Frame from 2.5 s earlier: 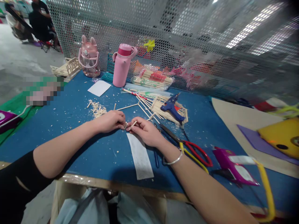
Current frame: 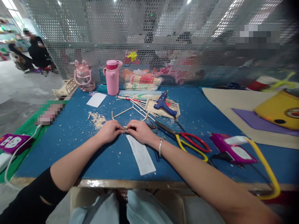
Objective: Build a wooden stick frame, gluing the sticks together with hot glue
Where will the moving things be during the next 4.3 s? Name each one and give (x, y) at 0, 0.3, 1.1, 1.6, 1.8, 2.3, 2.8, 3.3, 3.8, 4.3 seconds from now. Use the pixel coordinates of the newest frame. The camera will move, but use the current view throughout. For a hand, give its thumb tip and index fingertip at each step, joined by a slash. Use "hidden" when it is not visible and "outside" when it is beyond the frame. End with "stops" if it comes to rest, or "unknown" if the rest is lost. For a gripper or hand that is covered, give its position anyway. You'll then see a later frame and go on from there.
square wooden stick frame: (129, 118) (130, 118) (130, 118) (128, 119) (128, 120) (128, 119) (129, 118) (137, 122) (130, 119) (129, 119)
short wooden stick piece: (125, 128) (126, 128) (125, 128) (121, 121) (124, 121) (149, 143) (149, 139) (137, 139) (138, 126) (125, 124)
left hand: (124, 131)/(125, 132) (124, 131)/(125, 132) (124, 130)/(124, 131) (121, 125)/(121, 128) (122, 126)/(122, 128) (127, 132)/(127, 132) (130, 134)/(127, 132) (123, 129)/(123, 131) (120, 130)/(119, 130) (117, 134)/(120, 120)
right hand: (126, 130)/(126, 132) (126, 130)/(127, 132) (129, 127)/(129, 129) (132, 118)/(128, 118) (121, 122)/(122, 123) (143, 144)/(146, 149) (145, 139)/(147, 144) (137, 140)/(136, 143) (133, 127)/(134, 131) (124, 128)/(122, 128)

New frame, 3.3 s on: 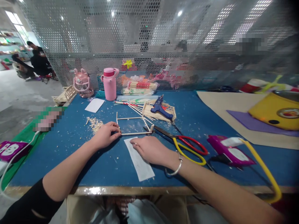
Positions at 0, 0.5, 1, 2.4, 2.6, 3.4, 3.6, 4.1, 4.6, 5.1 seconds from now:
square wooden stick frame: (134, 126) (127, 123) (126, 123) stops
short wooden stick piece: (135, 143) (135, 129) (122, 128) (121, 127) (126, 116) (126, 124) (120, 132) stops
left hand: (120, 133)/(121, 135) (118, 134)/(117, 134) (115, 139)/(117, 124) (119, 130)/(122, 122) (111, 122)/(111, 119) (118, 134)/(118, 134) stops
right hand: (134, 144)/(133, 147) (130, 130)/(131, 135) (121, 132)/(119, 132) (115, 126)/(118, 128) (124, 120)/(126, 119) (123, 126)/(124, 129) (121, 130)/(121, 132) (120, 134)/(120, 134) stops

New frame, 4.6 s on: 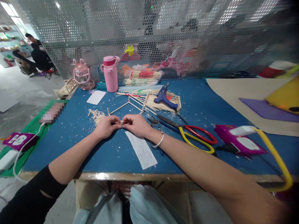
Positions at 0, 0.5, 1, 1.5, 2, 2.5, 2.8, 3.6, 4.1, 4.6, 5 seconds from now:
left hand: (122, 126)/(121, 124) (121, 126)/(121, 126) (122, 127)/(123, 118) (121, 127)/(119, 125) (121, 126)/(121, 126) (121, 126)/(120, 125) (121, 126)/(121, 126) (122, 127)/(123, 127) (123, 127)/(124, 126) (121, 126)/(123, 128) (122, 128)/(123, 129)

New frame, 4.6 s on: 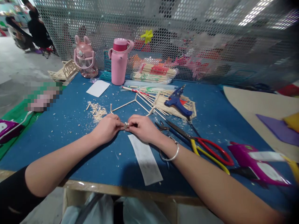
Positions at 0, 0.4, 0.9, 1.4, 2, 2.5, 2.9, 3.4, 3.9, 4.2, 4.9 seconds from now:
left hand: (124, 127)/(126, 129) (124, 130)/(125, 131) (127, 128)/(124, 130) (124, 127)/(123, 129) (124, 127)/(124, 128) (122, 125)/(122, 126) (126, 125)/(122, 126) (123, 125)/(122, 125) (125, 121)/(126, 121) (124, 119)/(124, 122) (125, 117)/(126, 120)
right hand: (127, 128)/(128, 131) (127, 128)/(129, 131) (124, 128)/(128, 131) (125, 127)/(128, 133) (128, 121)/(125, 124) (126, 125)/(122, 126) (124, 125)/(122, 125) (124, 125)/(122, 127) (124, 125)/(122, 126) (124, 126)/(124, 126) (124, 126)/(125, 125)

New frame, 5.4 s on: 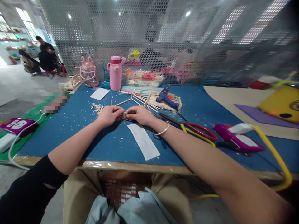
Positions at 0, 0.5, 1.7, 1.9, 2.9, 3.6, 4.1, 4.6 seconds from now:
left hand: (125, 110)/(125, 114) (124, 111)/(125, 115) (124, 115)/(126, 116) (124, 114)/(126, 116) (123, 117)/(124, 117) stops

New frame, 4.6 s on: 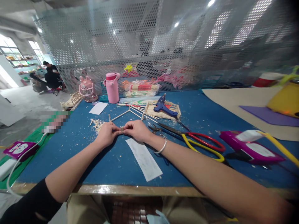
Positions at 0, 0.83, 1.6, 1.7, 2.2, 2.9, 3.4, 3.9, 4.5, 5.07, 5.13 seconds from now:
left hand: (121, 131)/(121, 132) (122, 132)/(121, 133) (123, 131)/(121, 133) (123, 131)/(121, 133) (123, 132)/(121, 133) (120, 132)/(120, 132) (125, 133)/(120, 140) (134, 148)/(130, 150) (135, 147)/(127, 147) stops
right hand: (122, 132)/(123, 133) (121, 132)/(123, 134) (122, 133)/(123, 133) (122, 133)/(124, 133) (122, 133)/(123, 133) (122, 133)/(123, 133) (125, 132)/(120, 132) (136, 142)/(138, 146) (133, 139)/(134, 143) stops

